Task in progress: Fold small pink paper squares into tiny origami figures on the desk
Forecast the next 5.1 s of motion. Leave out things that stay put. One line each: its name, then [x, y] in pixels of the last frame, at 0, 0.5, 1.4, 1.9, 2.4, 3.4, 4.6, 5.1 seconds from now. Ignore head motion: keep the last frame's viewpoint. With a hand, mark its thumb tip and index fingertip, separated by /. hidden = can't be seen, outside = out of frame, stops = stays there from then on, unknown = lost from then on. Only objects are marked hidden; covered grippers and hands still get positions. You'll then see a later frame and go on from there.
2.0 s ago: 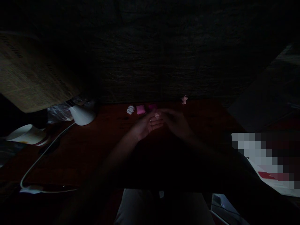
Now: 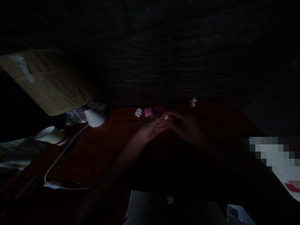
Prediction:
thin toothpick: hidden hidden [146, 124] [145, 124] [149, 126] [157, 132] stops
left hand: [166, 113]/[167, 116] [170, 115]/[171, 117] [169, 116]/[173, 122] [172, 117]/[173, 121] [170, 116]/[171, 116] [164, 112]/[166, 113] [166, 112]/[165, 113] [165, 109]/[166, 113]
right hand: [165, 121]/[161, 114] [166, 122]/[161, 116] [166, 122]/[162, 117] [166, 122]/[164, 119] [167, 121]/[159, 115] [162, 122]/[162, 112] [165, 117]/[162, 114] [170, 112]/[166, 117]

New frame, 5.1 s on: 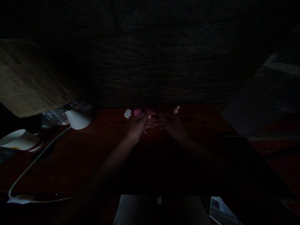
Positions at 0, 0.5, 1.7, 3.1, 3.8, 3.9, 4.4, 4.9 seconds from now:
small pale pink piece: hidden hidden [180, 103] [167, 114] [175, 111] [177, 109] [183, 100] [180, 101]
left hand: [153, 110]/[154, 114] [153, 109]/[152, 119] [155, 115]/[153, 117] stops
right hand: [158, 114]/[155, 118] [156, 118]/[153, 122] [178, 108]/[178, 108] [176, 107]/[176, 102] [174, 115]/[172, 113] [177, 113]/[175, 111] [181, 102]/[183, 99] [180, 105]/[182, 96]

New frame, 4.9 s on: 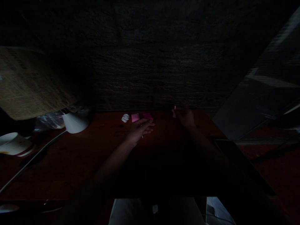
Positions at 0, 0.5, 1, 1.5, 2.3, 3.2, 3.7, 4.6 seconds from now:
small pale pink piece: [175, 108] [176, 107] [175, 107] [176, 107] [174, 108] [179, 106] [182, 108] [175, 108]
right hand: [175, 110]/[177, 103] [176, 111]/[177, 105] [175, 111]/[175, 106] [175, 109]/[174, 108] [173, 109]/[172, 111] [178, 108]/[179, 105] [177, 107]/[179, 109] [173, 109]/[173, 110]

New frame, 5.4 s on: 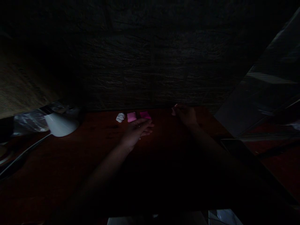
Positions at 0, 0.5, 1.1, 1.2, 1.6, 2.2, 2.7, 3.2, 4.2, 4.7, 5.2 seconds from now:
left hand: [152, 120]/[152, 122] [151, 118]/[151, 120] [153, 122]/[153, 121] [153, 122]/[153, 122] [150, 121]/[149, 120] [152, 120]/[151, 119] [150, 116]/[150, 121] [150, 117]/[150, 120] [147, 116]/[143, 117] [146, 117]/[147, 114] [149, 117]/[148, 117]
right hand: [174, 107]/[173, 110] [180, 101]/[180, 101] [148, 126]/[144, 124] [149, 125]/[145, 124] [148, 126]/[142, 118] [149, 123]/[144, 118] [149, 121]/[145, 120] [147, 124]/[142, 120] [151, 116]/[146, 115] [156, 111]/[151, 125] [153, 114]/[151, 123]

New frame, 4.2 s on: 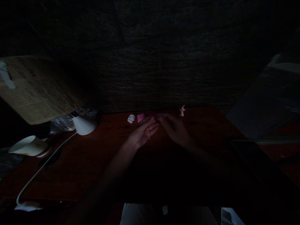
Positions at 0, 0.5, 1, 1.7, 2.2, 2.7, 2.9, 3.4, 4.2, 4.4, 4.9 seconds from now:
small pale pink ball: hidden hidden hidden hidden [151, 124] [156, 123] [155, 123] [156, 118] [152, 122] [153, 122] [155, 123]
thin toothpick: hidden hidden hidden hidden [149, 138] [150, 129] hidden hidden hidden hidden hidden
left hand: [155, 118]/[152, 119] [155, 119]/[155, 116] [158, 120]/[156, 119] [159, 121]/[159, 120] [153, 113]/[154, 123] [157, 116]/[159, 121] [157, 117]/[156, 120] [154, 117]/[151, 116] [154, 114]/[152, 121] [157, 119]/[155, 118] [157, 122]/[156, 116]
right hand: [159, 119]/[154, 118] [163, 114]/[160, 126] [161, 117]/[159, 125] [153, 128]/[152, 121] [152, 129]/[150, 122] [156, 126]/[154, 123] [156, 126]/[154, 121] [157, 122]/[154, 119] [162, 117]/[158, 123] [162, 117]/[160, 125] [162, 116]/[161, 125]

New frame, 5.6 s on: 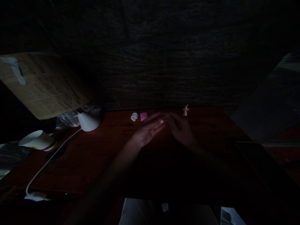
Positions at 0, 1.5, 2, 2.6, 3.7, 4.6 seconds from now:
small pale pink ball: [162, 121] [167, 116] [165, 118] [158, 117] [156, 116] [158, 119]
thin toothpick: hidden hidden [153, 126] [153, 125] [153, 124] [152, 137]
left hand: [161, 121]/[161, 113] [158, 114]/[161, 118] [160, 116]/[163, 119] [159, 116]/[159, 118] [158, 113]/[160, 115] [161, 113]/[160, 118]
right hand: [166, 114]/[161, 119] [162, 119]/[161, 118] [162, 120]/[161, 119] [159, 124]/[161, 115] [163, 117]/[162, 114] [164, 114]/[162, 119]

